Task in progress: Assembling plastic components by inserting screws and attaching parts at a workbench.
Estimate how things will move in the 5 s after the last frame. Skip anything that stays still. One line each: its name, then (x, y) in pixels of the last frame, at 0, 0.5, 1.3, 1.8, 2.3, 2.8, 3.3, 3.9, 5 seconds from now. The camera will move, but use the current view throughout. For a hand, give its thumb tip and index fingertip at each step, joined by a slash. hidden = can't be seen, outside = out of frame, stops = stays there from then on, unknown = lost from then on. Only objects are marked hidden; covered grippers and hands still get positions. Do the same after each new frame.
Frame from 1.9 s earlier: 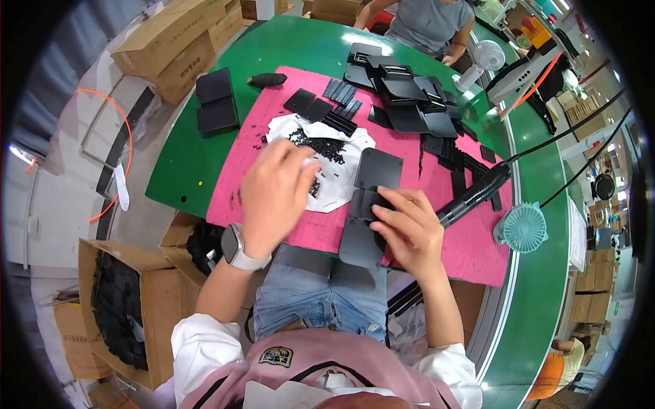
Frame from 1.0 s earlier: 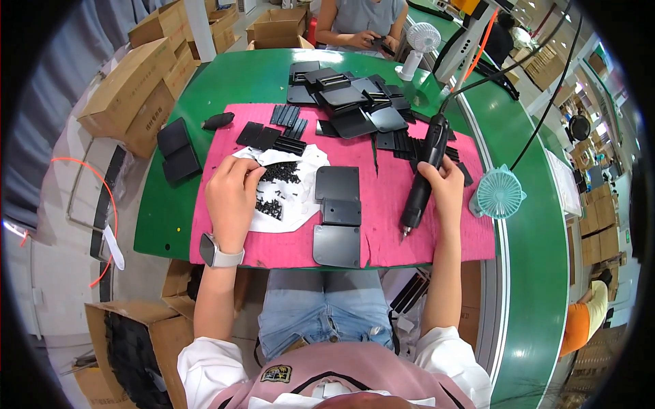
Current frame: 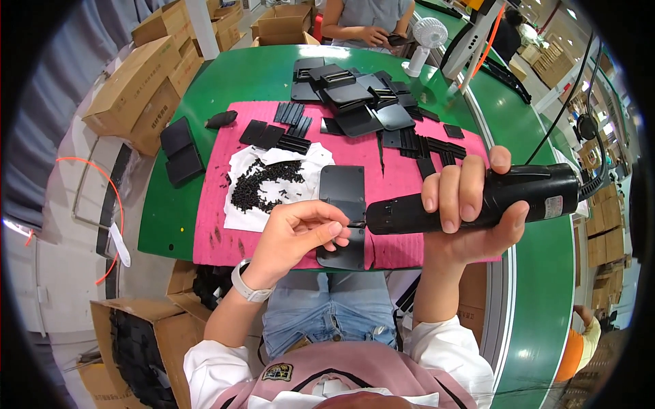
black electric screwdriver: (471, 200) (449, 200) (441, 176) (430, 165) (421, 153) (449, 182) (432, 188) (425, 188) (377, 138)
left hand: (340, 229)/(343, 221) (340, 235)/(341, 223) (323, 219)/(319, 215) (332, 220)/(321, 219) (333, 221)/(320, 221) (334, 220)/(320, 222) (326, 225)/(319, 224) (319, 217)/(326, 219) (330, 216)/(320, 201)
right hand: (530, 214)/(499, 156) (509, 194)/(478, 146) (488, 162)/(454, 130) (422, 173)/(410, 148) (392, 162)/(390, 144) (517, 172)/(476, 132) (511, 176)/(466, 135) (499, 176)/(453, 137) (328, 168)/(334, 149)

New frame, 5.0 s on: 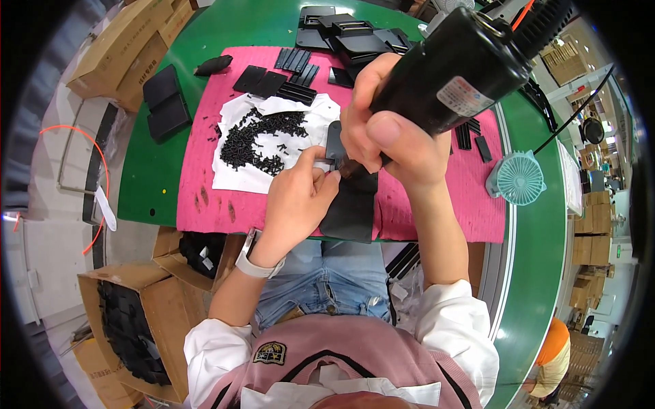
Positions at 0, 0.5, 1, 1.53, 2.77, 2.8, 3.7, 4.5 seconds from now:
black electric screwdriver: (430, 92) (461, 113) (464, 149) stops
black hinged plastic stand: (350, 180) (356, 181) (354, 209) (247, 217) hidden hidden hidden hidden
black hinged plastic stand: (349, 29) (349, 29) (349, 29) (349, 29) (355, 29) (357, 29) (217, 185) (225, 194)
small black cover plate: (361, 178) (361, 178) (361, 205) hidden hidden hidden hidden hidden
small black cover plate: (269, 84) (269, 84) (269, 84) (269, 84) (269, 84) (269, 84) hidden (282, 59)
left hand: (336, 176)/(324, 158) (346, 196)/(325, 156) (325, 220)/(314, 206) (222, 235)/(230, 192) (96, 286)/(100, 271) (92, 273)/(97, 258) (197, 184)/(193, 155) (188, 184)/(209, 159)
right hand: (363, 120)/(364, 98) (452, 96)/(445, 68) (390, 166)/(410, 95) (274, 264)/(281, 229) (347, 54)/(365, 23) (349, 47)/(371, 19) (260, 108)/(279, 93) (295, 69)/(299, 64)

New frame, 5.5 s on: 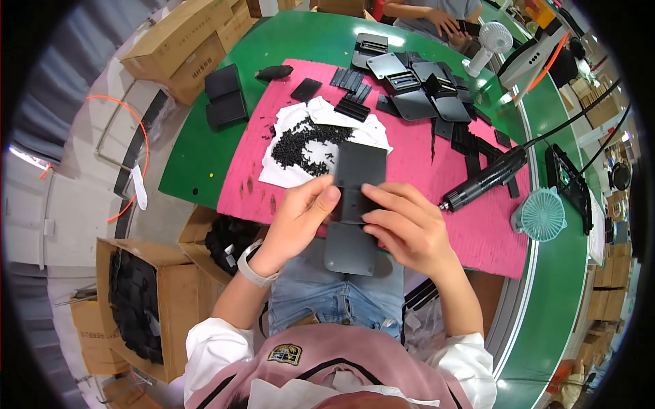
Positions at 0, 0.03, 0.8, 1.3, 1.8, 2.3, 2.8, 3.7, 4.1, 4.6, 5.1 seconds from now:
black electric screwdriver: (485, 179) (485, 179) (481, 170) (509, 173) (511, 202) (514, 208) (511, 216) (525, 173) (524, 161) (526, 187) (524, 220)
black hinged plastic stand: (355, 207) (364, 206) (401, 194) (401, 194) (401, 194) (401, 194) (401, 194) (397, 196) (397, 196) (397, 196) (401, 193)
small black cover plate: (358, 206) (367, 204) (405, 193) (405, 193) hidden hidden hidden (399, 195) (398, 196) (399, 196) (404, 193)
left hand: (336, 187)/(344, 181) (336, 179)/(339, 172) (311, 122)/(308, 123) (358, 162)/(359, 160) (366, 183)/(370, 186) (369, 191)/(376, 187) (372, 198)/(378, 194) (386, 193)/(380, 164) (386, 193)/(382, 168) (385, 194)/(378, 167) (380, 200)/(386, 193)
right hand: (375, 225)/(376, 214) (383, 224)/(386, 212) (479, 157)/(504, 154) (494, 171)/(497, 129) (571, 223)/(558, 159) (553, 219)/(549, 171) (541, 239)/(540, 186) (511, 169)/(504, 145) (485, 161)/(482, 147) (490, 191)/(493, 163) (557, 242)/(550, 204)

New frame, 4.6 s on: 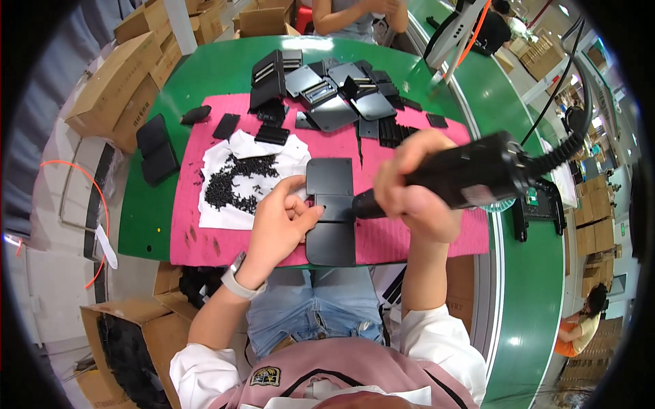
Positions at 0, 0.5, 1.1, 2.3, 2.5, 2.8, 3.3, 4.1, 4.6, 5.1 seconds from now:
black electric screwdriver: (442, 179) (452, 211) (428, 209) (370, 137) (369, 141) (373, 151) (416, 160) (425, 168) stops
black hinged plastic stand: (332, 209) (330, 207) (330, 207) (334, 209) (334, 210) (334, 211) (329, 210) (240, 300) (215, 295) hidden
small black cover plate: (334, 208) (332, 206) (332, 206) hidden hidden hidden (333, 208) (259, 289) hidden hidden
left hand: (318, 210)/(307, 185) (310, 220)/(315, 211) (319, 244)/(319, 234) (321, 213)/(312, 199) (321, 215)/(312, 200) (320, 214)/(312, 200) (326, 239)/(299, 196) (241, 311)/(203, 303) (196, 285)/(198, 269) (135, 378)/(132, 371)
right hand: (404, 192)/(406, 159) (500, 223)/(482, 184) (476, 213)/(453, 174) (332, 157)/(338, 135) (338, 163)/(337, 140) (316, 186)/(324, 158) (417, 143)/(420, 132) (275, 298)/(248, 271) (256, 289)/(259, 282) (277, 277)/(268, 260)

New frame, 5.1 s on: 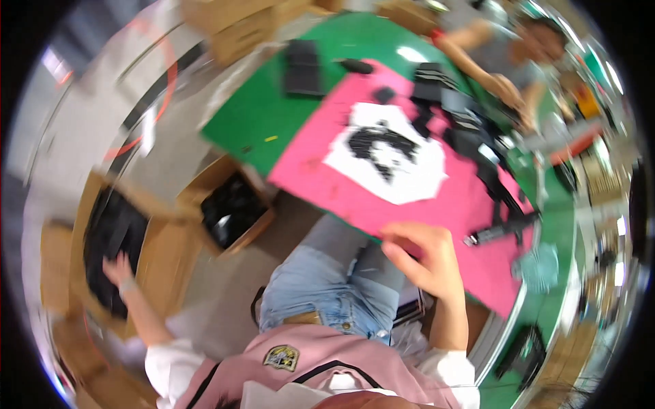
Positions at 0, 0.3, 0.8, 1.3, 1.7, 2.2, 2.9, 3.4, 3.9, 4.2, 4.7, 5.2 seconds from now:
black electric screwdriver: (504, 229) (504, 229) (504, 229) (504, 229) (504, 229) (504, 229) (505, 219) (503, 212) (560, 217) (575, 241) (556, 255) (562, 245)
black hinged plastic stand: (465, 121) (465, 121) (466, 171) (438, 197) (437, 195) (437, 200) (442, 218) stops
small black cover plate: hidden hidden hidden hidden (496, 162) (442, 199) (446, 218) stops
left hand: (104, 256)/(105, 248) (114, 222)/(118, 219) (404, 165)/(410, 160) (446, 176)/(448, 173) (443, 171)/(444, 172) (448, 184)/(447, 179) (399, 143)/(396, 137) (406, 138)/(405, 135) (414, 130)/(411, 126) (442, 168)/(442, 173) (449, 192)/(450, 194) (436, 198)/(433, 183)
right hand: (390, 250)/(389, 231) (468, 147)/(492, 132) (451, 192)/(492, 174) (491, 173)/(485, 159) (498, 176)/(498, 167) (446, 199)/(451, 184) (515, 210)/(522, 211) (499, 198)/(519, 208) (558, 213)/(553, 175) (588, 270)/(592, 204) (567, 302)/(576, 251) (566, 255)/(557, 221)

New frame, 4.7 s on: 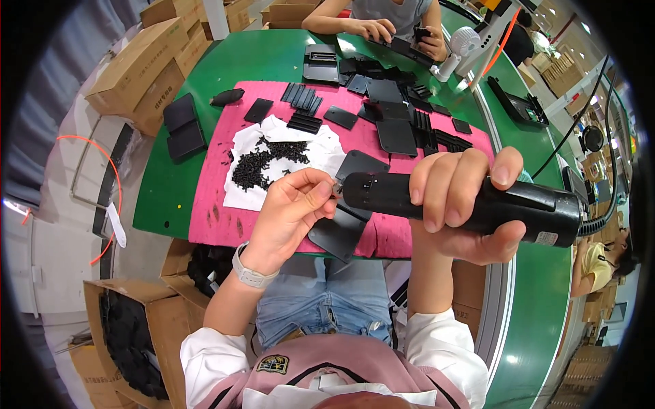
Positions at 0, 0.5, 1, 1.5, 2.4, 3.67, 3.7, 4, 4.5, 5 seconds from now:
black electric screwdriver: (461, 202) (474, 179) (463, 167) (454, 161) (438, 185) (421, 120) (419, 118) (417, 120) (445, 162) (452, 169)
black hinged plastic stand: (349, 202) (349, 202) (352, 204) (351, 204) (347, 203) (352, 207) (352, 208) (352, 209) (354, 202) (116, 298)
left hand: (321, 183)/(329, 182) (325, 190)/(320, 176) (338, 200)/(334, 186) (337, 199)/(333, 187) (306, 188)/(313, 181) (339, 196)/(334, 187) (339, 196)/(334, 187) (338, 196)/(333, 188) (347, 194)/(331, 178) (111, 299)/(110, 296)
right hand: (522, 254)/(505, 175) (496, 184)/(463, 145) (415, 186)/(416, 158) (410, 176)/(411, 154) (494, 199)/(466, 141) (364, 138)/(370, 123) (364, 137)/(370, 123) (356, 144)/(360, 129) (441, 170)/(418, 130) (447, 163)/(463, 159)

